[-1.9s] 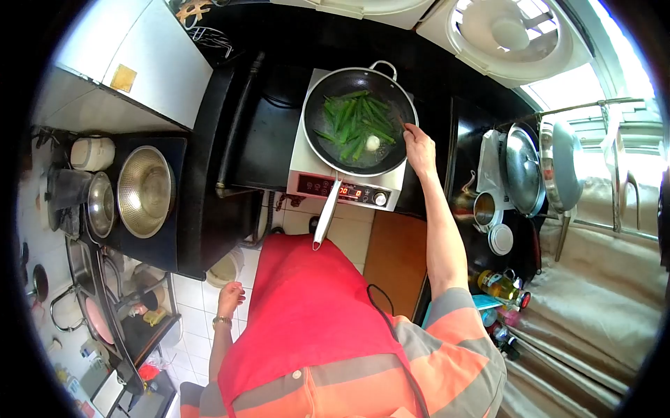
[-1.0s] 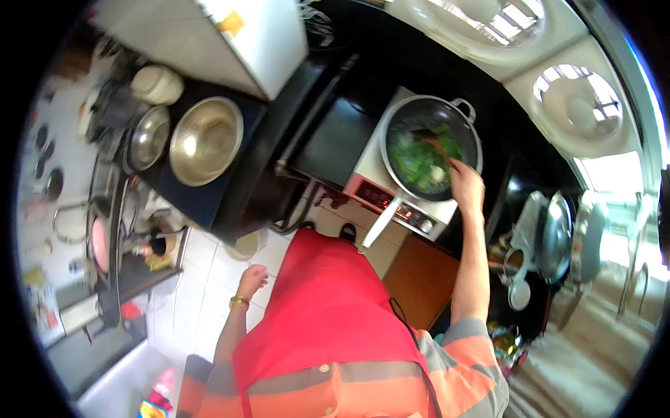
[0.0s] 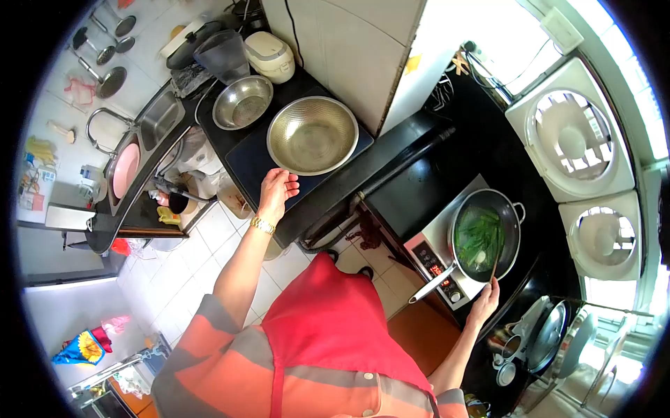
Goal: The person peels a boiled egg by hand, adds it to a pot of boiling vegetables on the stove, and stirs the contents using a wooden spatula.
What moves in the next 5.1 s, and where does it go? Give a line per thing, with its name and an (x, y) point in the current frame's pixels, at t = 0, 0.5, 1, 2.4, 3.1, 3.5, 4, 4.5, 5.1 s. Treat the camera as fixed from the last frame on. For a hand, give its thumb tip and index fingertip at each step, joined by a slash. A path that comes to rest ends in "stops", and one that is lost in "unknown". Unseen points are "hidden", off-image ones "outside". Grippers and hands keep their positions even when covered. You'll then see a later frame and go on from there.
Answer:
wooden spatula: (497, 254) (333, 139) (334, 147) stops
left hand: (284, 169)/(287, 171) (306, 230)/(311, 230) (306, 261)/(316, 262) (293, 374)/(299, 370) (344, 353)/(349, 348) (382, 319)/(385, 313) (390, 342)/(393, 333) (382, 344)/(386, 334) (380, 345)/(383, 335)
right hand: (490, 283)/(493, 276) (346, 175)/(351, 160) (359, 213)/(369, 201) (364, 399)/(366, 396) (479, 387)/(484, 384) (496, 383)/(505, 380) (504, 375)/(510, 373) (502, 363)/(502, 359) (494, 373)/(492, 370)

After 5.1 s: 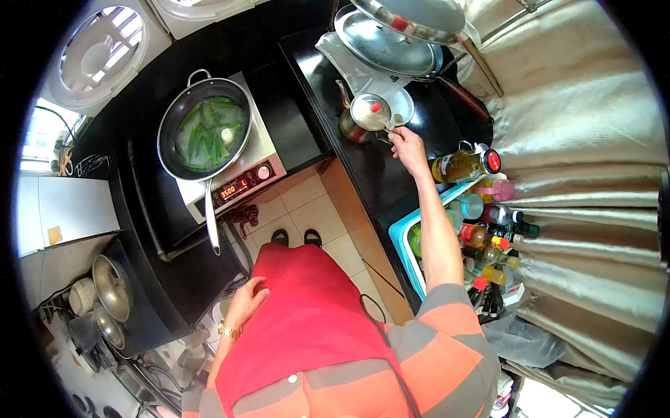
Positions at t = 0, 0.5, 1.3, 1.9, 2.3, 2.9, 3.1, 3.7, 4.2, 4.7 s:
steel oil pot with red-knobbed lid: (365, 117) (390, 138) (397, 149) stops
wooden cabinet door: (361, 217) (361, 217) (361, 217) (361, 217) (361, 217) (358, 223) (355, 231) (314, 225) (303, 217) (298, 219)
right hand: (392, 135)/(390, 135) (412, 158)/(411, 158) (412, 175)/(417, 179) (331, 296)/(339, 296) (386, 315)/(385, 311) (394, 283)/(402, 286) (364, 305)/(373, 297) (305, 339)/(308, 325) (355, 297)/(349, 299) (371, 248)/(364, 253)

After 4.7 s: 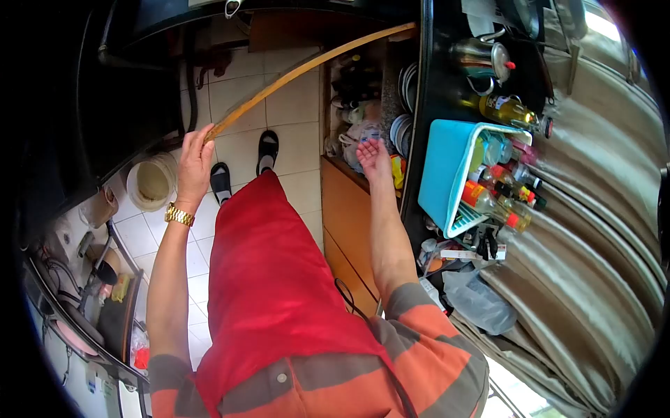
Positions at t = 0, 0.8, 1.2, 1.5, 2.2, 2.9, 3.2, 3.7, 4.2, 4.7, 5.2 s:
pale green bowl: hidden hidden (411, 104) (396, 116) (387, 131) (413, 105) hidden hidden hidden hidden hidden
right hand: (381, 138)/(370, 140) (412, 105)/(396, 99) (410, 116)/(399, 110) (389, 137)/(377, 135) (382, 155)/(370, 158) (410, 121)/(398, 120) (414, 114)/(408, 109) (412, 112)/(403, 110) (399, 72)/(399, 71) (422, 38)/(421, 43) (426, 38)/(426, 42)

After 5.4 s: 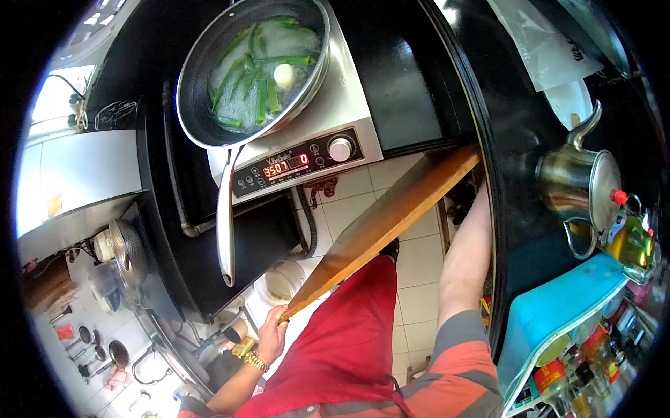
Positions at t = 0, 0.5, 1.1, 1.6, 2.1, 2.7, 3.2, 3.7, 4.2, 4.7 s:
wooden cabinet door: (381, 225) (380, 226) (381, 225) (378, 224) (379, 220) (380, 213) (389, 215) (407, 233) (458, 230) (458, 230)
white plate with pink flowers: hidden hidden hidden hidden (487, 189) (457, 241) (417, 323) outside (188, 335) (175, 307)
left hand: (286, 322)/(285, 307) (285, 322)/(284, 306) (284, 323)/(285, 307) (284, 322)/(284, 308) (281, 319)/(283, 305) (275, 318)/(278, 303) (280, 331)/(281, 316) (326, 362)/(325, 349) (269, 367)/(271, 358) (263, 365)/(265, 360)
right hand: (513, 138)/(517, 138) (514, 139)/(518, 138) (515, 144)/(518, 142) (514, 170)/(517, 163) (503, 206)/(506, 195) (452, 278)/(445, 280) (421, 359)/(423, 359) outside (201, 361)/(202, 361) (182, 325)/(183, 325)

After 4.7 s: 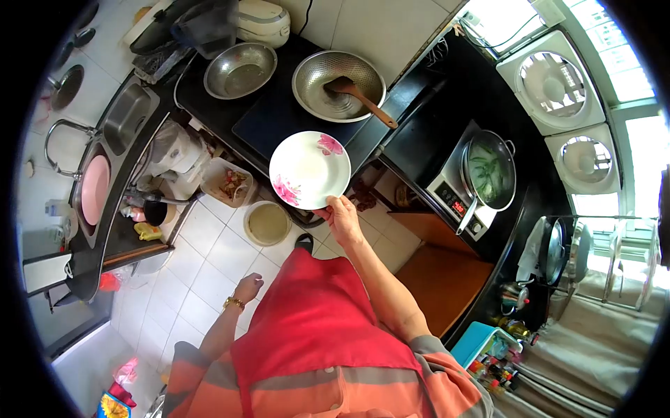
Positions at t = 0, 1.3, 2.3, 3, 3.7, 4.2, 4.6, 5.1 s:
wooden spatula: (358, 97) (503, 192) (506, 174) (511, 197) (494, 167) (498, 205) (505, 187) (509, 187)
white plate with pink flowers: (310, 170) (302, 157) stops
green okra pods: (486, 173) (483, 171) (466, 170) (475, 167) (469, 172) (481, 168) (475, 164) (468, 170)
left hand: (262, 282)/(260, 278) (349, 238)/(346, 234) (339, 254)/(337, 253) (347, 246)/(344, 244) (346, 249)/(342, 248) (348, 242)/(345, 240) (352, 241)/(348, 239) (346, 244)/(343, 243)
right hand: (329, 197)/(322, 196) (515, 215)/(516, 207) (516, 183)/(513, 179) (523, 212)/(522, 206) (511, 184)/(510, 177) (515, 221)/(510, 217) (515, 201)/(512, 197) (521, 200)/(519, 196)

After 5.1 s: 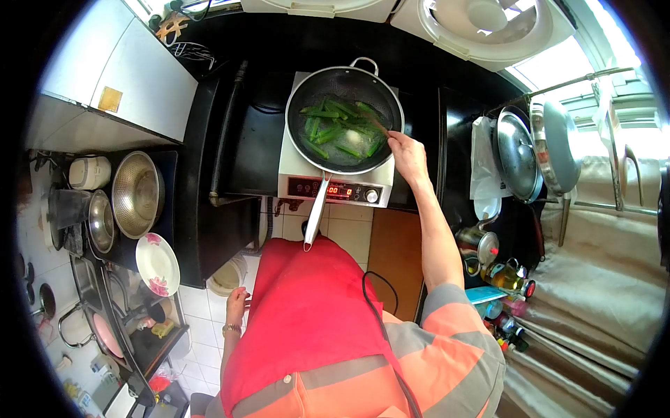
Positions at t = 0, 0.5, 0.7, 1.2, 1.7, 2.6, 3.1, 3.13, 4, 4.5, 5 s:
wooden spatula: (378, 125) (378, 118) (357, 114) (373, 121) (359, 121) (369, 128) (354, 154) (354, 151) (365, 120) (372, 137) (368, 132)
peeled boiled egg: (354, 136) (352, 140) (352, 141) (351, 146) (355, 146) (347, 143) (356, 142) (357, 142) (344, 148) (333, 145) (331, 147)
right hand: (396, 137)/(396, 131) (391, 135)/(390, 129) (374, 137)/(374, 127) (389, 136)/(388, 130) (384, 140)/(382, 131) (397, 148)/(394, 138) (373, 168)/(372, 161) (373, 166)/(372, 159) (382, 137)/(380, 129) (398, 158)/(396, 148) (394, 152)/(393, 144)

